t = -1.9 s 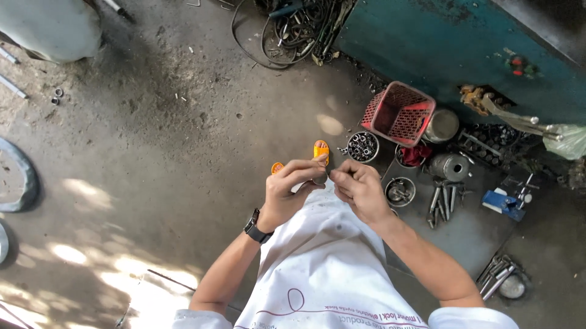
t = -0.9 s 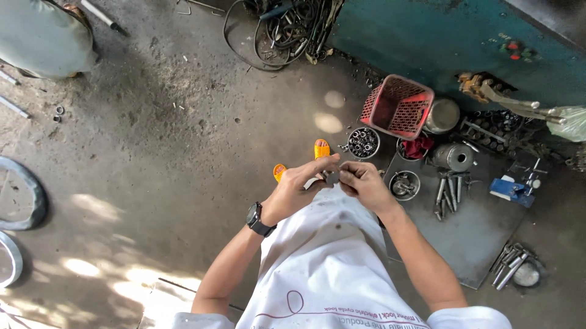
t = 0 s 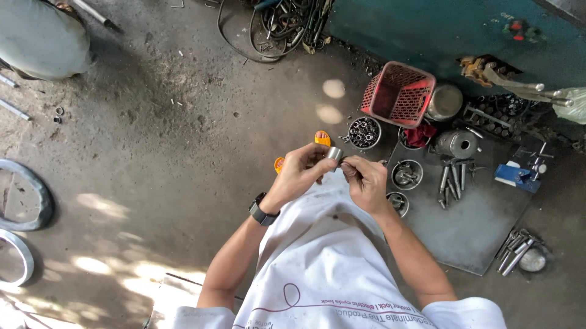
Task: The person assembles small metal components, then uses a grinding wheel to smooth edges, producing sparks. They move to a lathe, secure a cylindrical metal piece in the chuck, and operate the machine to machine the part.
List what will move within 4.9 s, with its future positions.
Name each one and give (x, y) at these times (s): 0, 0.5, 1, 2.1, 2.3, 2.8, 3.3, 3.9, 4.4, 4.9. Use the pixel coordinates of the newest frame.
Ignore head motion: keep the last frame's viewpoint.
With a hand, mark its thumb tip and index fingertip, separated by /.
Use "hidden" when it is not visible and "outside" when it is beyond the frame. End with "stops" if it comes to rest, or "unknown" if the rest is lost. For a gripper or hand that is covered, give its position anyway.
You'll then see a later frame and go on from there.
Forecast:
small steel cylindrical sleeve: (334, 154) (326, 157) (323, 163) (311, 185) (323, 177) (410, 70) (466, 8) outside outside outside
small thin metal pick: (342, 163) (336, 162) (332, 168) (321, 192) (351, 159) (428, 74) (483, 12) hidden hidden hidden
left hand: (334, 163)/(331, 149) (324, 164)/(330, 154) (324, 170)/(325, 158) (305, 164)/(308, 180) (328, 166)/(329, 168) (414, 77)/(410, 80) (469, 15)/(469, 12) outside outside outside
right hand: (344, 159)/(343, 171) (340, 158)/(338, 168) (334, 164)/(332, 173) (324, 189)/(318, 194) (337, 178)/(333, 182) (426, 70)/(421, 87) (486, 17)/(482, 21) outside outside outside

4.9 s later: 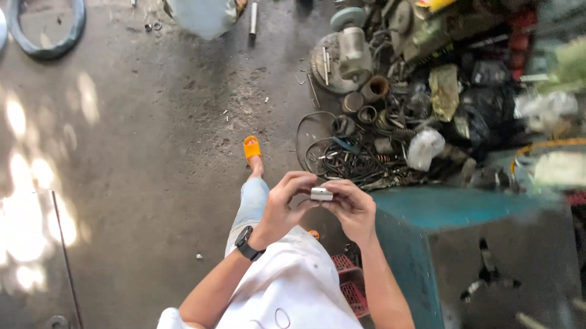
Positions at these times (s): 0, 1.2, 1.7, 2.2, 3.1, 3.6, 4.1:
small steel cylindrical sleeve: (321, 194) hidden hidden outside outside outside outside
right hand: (323, 201)/(327, 184) outside unknown

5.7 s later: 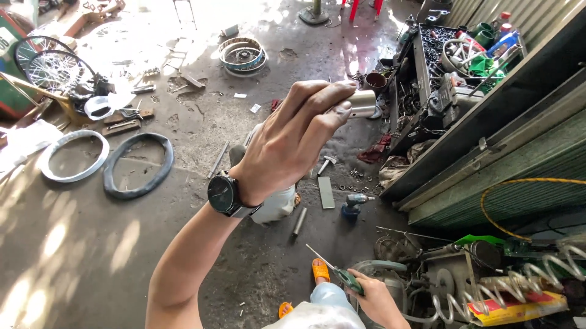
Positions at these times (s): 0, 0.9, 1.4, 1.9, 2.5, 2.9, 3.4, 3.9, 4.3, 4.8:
small steel cylindrical sleeve: (360, 103) hidden hidden (285, 230) outside outside outside outside outside outside
green air blow gun with coiled hose: (348, 279) outside outside hidden hidden hidden hidden hidden hidden hidden
right hand: (347, 290)/(351, 291) (569, 49)/(546, 68) outside (489, 139)/(497, 137) outside outside outside outside outside outside

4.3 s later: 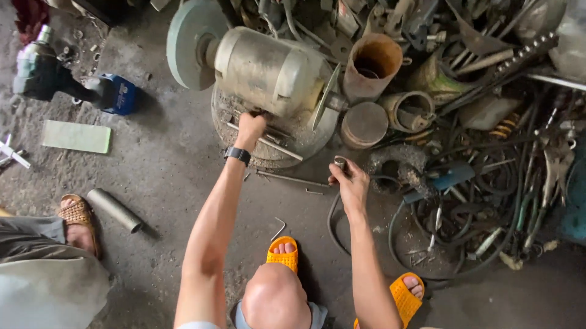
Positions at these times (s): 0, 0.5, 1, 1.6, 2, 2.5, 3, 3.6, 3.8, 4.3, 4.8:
small steel cylindrical sleeve: (340, 164) (334, 157) (326, 147) (323, 142) (321, 138) stops
left hand: (264, 122)/(264, 122) (325, 169)/(324, 162) (328, 152)/(319, 152) (329, 148)/(317, 148) (325, 143)/(314, 144) (328, 145)/(321, 142) (314, 141)/(319, 144) (318, 139)/(321, 141) (327, 144)/(322, 142) (314, 141)/(319, 143) (317, 142)/(316, 140)
right hand: (332, 166)/(335, 160) (328, 161)/(332, 149) (334, 144)/(327, 148) (329, 138)/(319, 151) (329, 135)/(322, 148) (332, 141)/(329, 139) (321, 136)/(323, 138) (319, 135)/(321, 139) (331, 139)/(327, 142) (320, 136)/(322, 137) (324, 137)/(320, 143)

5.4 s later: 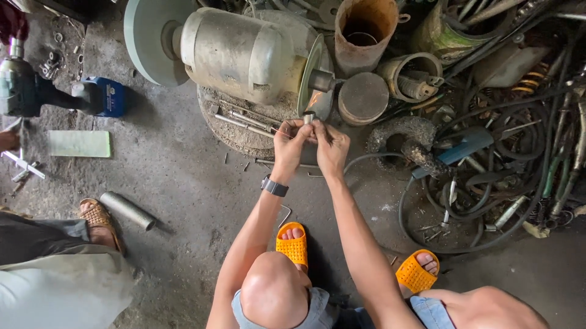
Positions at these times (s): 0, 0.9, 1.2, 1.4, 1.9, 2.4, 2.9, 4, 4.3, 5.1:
small steel cylindrical sleeve: (309, 118) (308, 119) (310, 127) (315, 129) (307, 120) stops
left hand: (314, 124)/(308, 121) (304, 123)/(307, 123) (320, 136)/(315, 127) (318, 136)/(314, 126) (305, 125)/(305, 122) (312, 124)/(305, 121) (316, 126)/(311, 124) (306, 122)/(307, 120) (316, 124)/(313, 125) (316, 125)/(310, 122)
right hand: (313, 119)/(306, 131) (310, 122)/(314, 120) (316, 125)/(327, 113) (323, 126)/(323, 124) (311, 118)/(308, 125) (313, 122)/(304, 133) (318, 122)/(316, 121) (311, 120)/(307, 125) (313, 120)/(314, 123) (320, 123)/(318, 120)

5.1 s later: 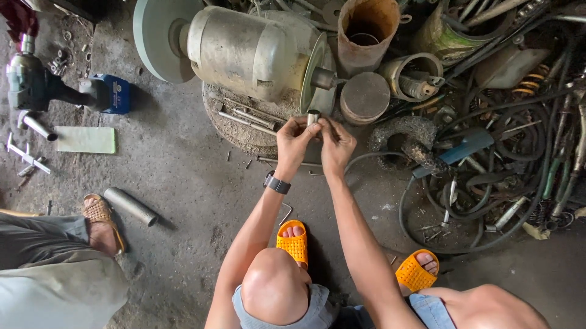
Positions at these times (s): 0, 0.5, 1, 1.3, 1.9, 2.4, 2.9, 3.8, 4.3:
small steel cylindrical sleeve: (312, 118) (311, 116) (295, 138) (309, 128) (314, 114) (312, 111) (311, 112) (324, 137) outside
left hand: (318, 123)/(312, 121) (304, 122)/(309, 124) (300, 143)/(287, 128) (302, 126)/(301, 120) (307, 117)/(309, 116) (306, 115)/(308, 114) (305, 112)/(307, 114) (241, 108)/(237, 114) outside
right hand: (322, 121)/(320, 118) (310, 119)/(318, 118) (307, 155)/(309, 129) (307, 135)/(313, 124) (308, 117)/(315, 110) (306, 115)/(314, 107) (306, 114)/(312, 108) (322, 139)/(328, 133) outside

